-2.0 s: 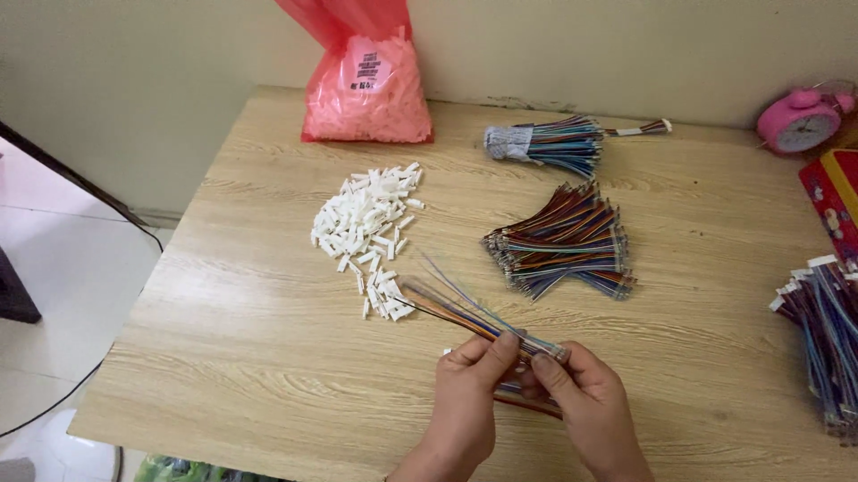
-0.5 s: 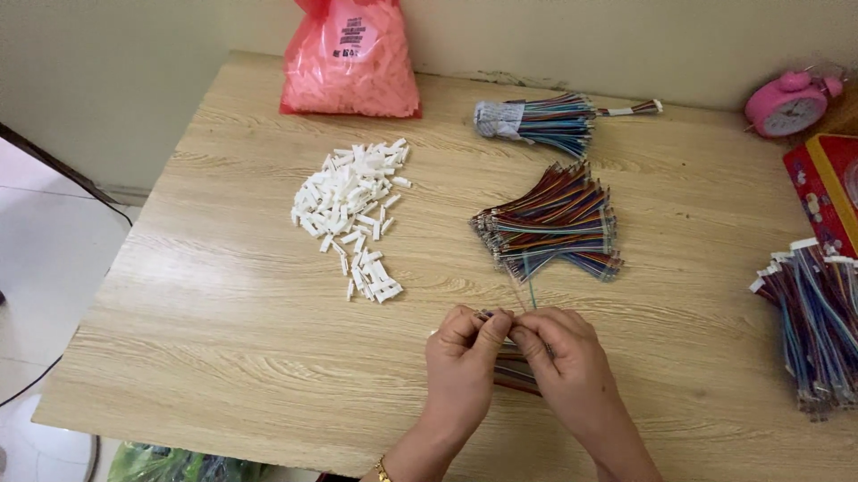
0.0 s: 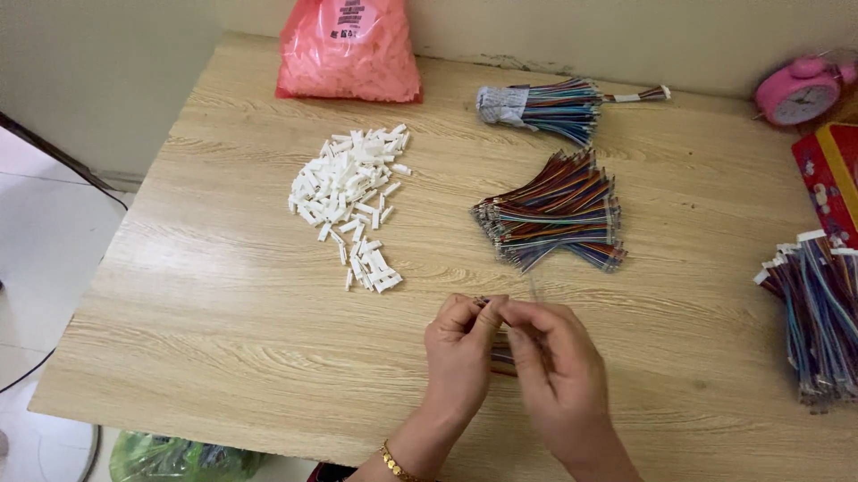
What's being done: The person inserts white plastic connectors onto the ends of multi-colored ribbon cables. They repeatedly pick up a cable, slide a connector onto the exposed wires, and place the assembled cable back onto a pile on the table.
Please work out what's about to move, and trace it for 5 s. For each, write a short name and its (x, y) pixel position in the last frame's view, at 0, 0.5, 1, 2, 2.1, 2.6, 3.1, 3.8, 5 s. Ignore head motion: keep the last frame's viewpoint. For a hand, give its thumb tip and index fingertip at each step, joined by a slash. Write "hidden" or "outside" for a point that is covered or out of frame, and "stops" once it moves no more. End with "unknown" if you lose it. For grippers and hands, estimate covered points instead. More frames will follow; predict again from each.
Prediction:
multi-colored ribbon cable: (504, 319) (511, 315) (530, 322) (532, 323) stops
thin teal, pink and black wires: (534, 295) (547, 288) (574, 293) (575, 299) (572, 299) (574, 301) (574, 304) (582, 305) (550, 299)
left hand: (500, 304)/(493, 328) (507, 311)/(514, 321) (507, 313)/(513, 318) (509, 316)/(515, 327) (508, 321)/(513, 325) (507, 319)/(509, 328) (506, 318)/(510, 321) (502, 314)/(510, 321) (487, 310)/(497, 335)
right hand: (517, 332)/(515, 310) (520, 321)/(510, 310) (520, 324)/(516, 325) (532, 328)/(528, 332) (531, 330)/(528, 336) (526, 331)/(525, 337) (525, 332)/(524, 339) (523, 326)/(525, 328) (518, 328)/(514, 333)

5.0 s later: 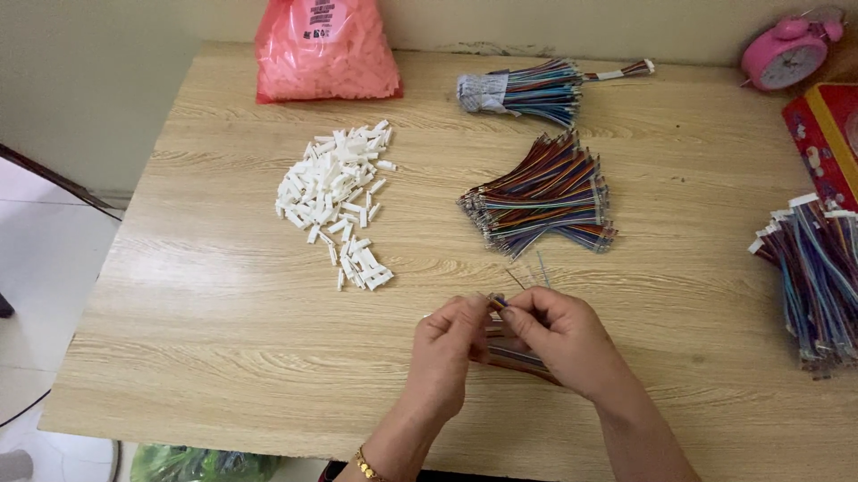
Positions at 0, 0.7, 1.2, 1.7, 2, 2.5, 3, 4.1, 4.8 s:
multi-colored ribbon cable: (523, 315) (523, 320) (524, 322) (523, 314) (520, 315) (538, 307) (530, 311) (532, 336) (543, 343)
thin teal, pink and black wires: (539, 284) (528, 285) (535, 290) (517, 284) (520, 283) (529, 278) (524, 279) (530, 298) (540, 302)
left hand: (476, 299)/(488, 323) (481, 303)/(487, 318) (485, 306)/(494, 316) (469, 303)/(487, 297) (464, 328)/(485, 289) (416, 292)/(411, 261) (387, 280)/(390, 269) (468, 321)/(478, 296) (478, 330)/(488, 306)
right hand: (510, 314)/(506, 320) (503, 319)/(499, 327) (503, 321)/(499, 326) (503, 314)/(501, 323) (502, 314)/(499, 325) (518, 309)/(511, 314) (510, 312)/(503, 318) (506, 337)/(510, 350) (510, 346)/(522, 358)

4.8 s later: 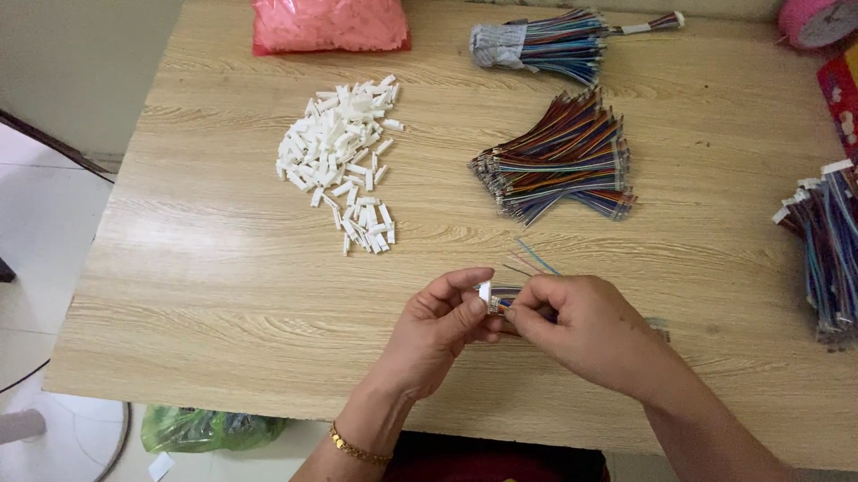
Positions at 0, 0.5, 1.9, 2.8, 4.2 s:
multi-colored ribbon cable: (547, 313) (573, 325) stops
thin teal, pink and black wires: (546, 270) (560, 272) stops

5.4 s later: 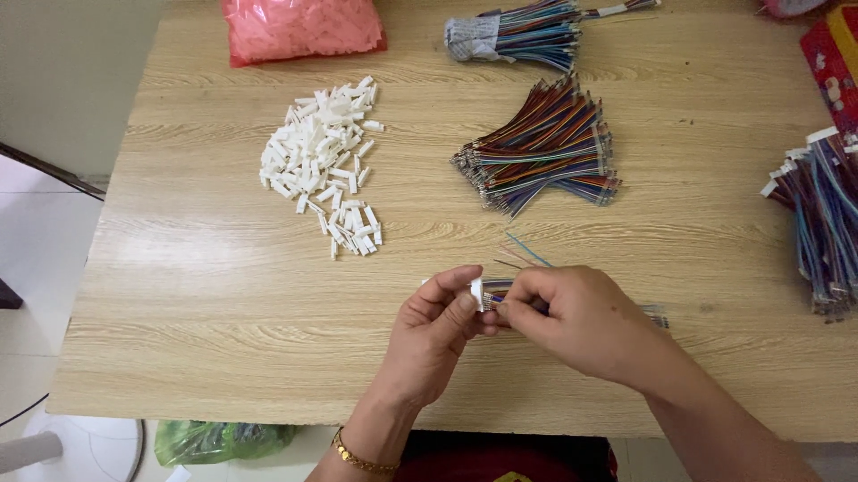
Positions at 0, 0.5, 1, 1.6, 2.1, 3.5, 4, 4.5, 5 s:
thin teal, pink and black wires: (544, 265) (553, 264) (545, 265) (555, 266) (558, 266) (534, 272) (531, 275) (526, 269) (523, 270)
left hand: (467, 296)/(478, 275) (469, 296)/(478, 274) (473, 302)/(481, 278) (478, 303)/(486, 279) (481, 306)/(488, 281) (481, 304)/(490, 289) (474, 307)/(482, 294) (471, 306)/(482, 298) (470, 306)/(479, 304)

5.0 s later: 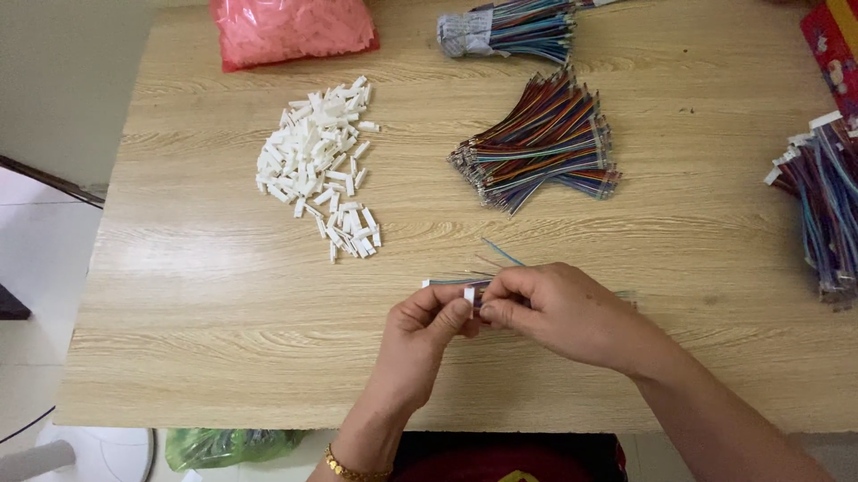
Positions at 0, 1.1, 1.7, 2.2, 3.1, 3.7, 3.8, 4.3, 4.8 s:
multi-colored ribbon cable: (550, 301) (547, 308) (484, 294) (489, 303) stops
thin teal, pink and black wires: (517, 266) (512, 271) (521, 265) (492, 250) (461, 261) (480, 277) (493, 274) (503, 283) (526, 290)
white plastic connector: (469, 299) (467, 304) (409, 276) hidden hidden hidden hidden hidden hidden
left hand: (465, 304)/(475, 302) (465, 313)/(476, 307) (405, 280)/(415, 266) (433, 283)/(427, 263) (515, 296)/(507, 280) (471, 277)/(475, 274) (449, 267)/(456, 267) (473, 277)/(480, 287) (441, 265)/(476, 280)
right hand: (486, 316)/(494, 317) (483, 320)/(490, 320) (545, 281)/(545, 251) (544, 277)/(538, 285) (527, 285)/(525, 294) (552, 284)/(549, 293) (569, 281)/(564, 288) (513, 278)/(511, 249) (504, 287)/(507, 294)

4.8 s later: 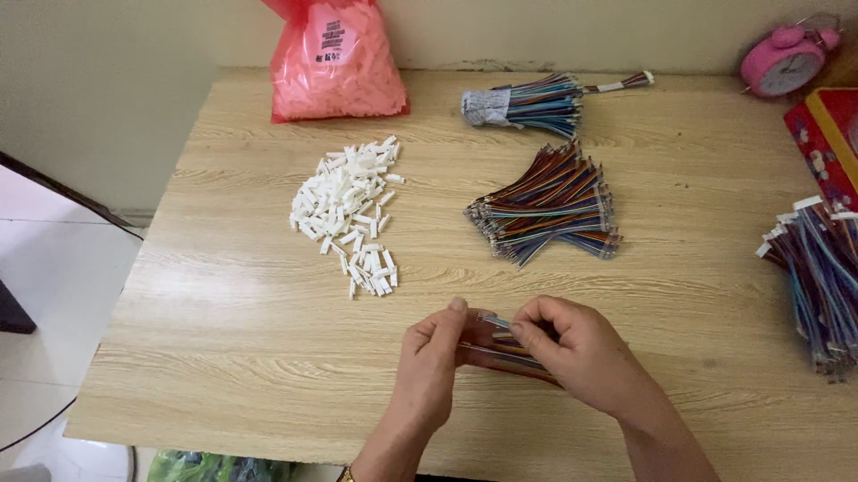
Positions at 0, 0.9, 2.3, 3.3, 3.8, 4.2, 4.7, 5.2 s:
multi-colored ribbon cable: (507, 339) (507, 339) (507, 339) (508, 340) (524, 338) (533, 341) stops
thin teal, pink and black wires: (536, 333) (554, 334) (537, 329) (528, 337) (536, 338) stops
white plastic connector: hidden hidden (437, 325) (473, 337) (475, 334) (479, 333) stops
left hand: (459, 302)/(490, 319) (487, 319)/(494, 319) (457, 321)/(457, 305) (464, 322)/(472, 335) (468, 322)/(481, 332) (474, 324)/(486, 329) (473, 323)/(486, 332) (480, 332)/(490, 334)
right hand: (516, 328)/(518, 335) (507, 323)/(514, 317) (514, 323)/(512, 333) (498, 333)/(505, 342) (501, 335)/(513, 332) (500, 338)/(511, 333) (501, 337)/(509, 339) (505, 336)/(516, 335)

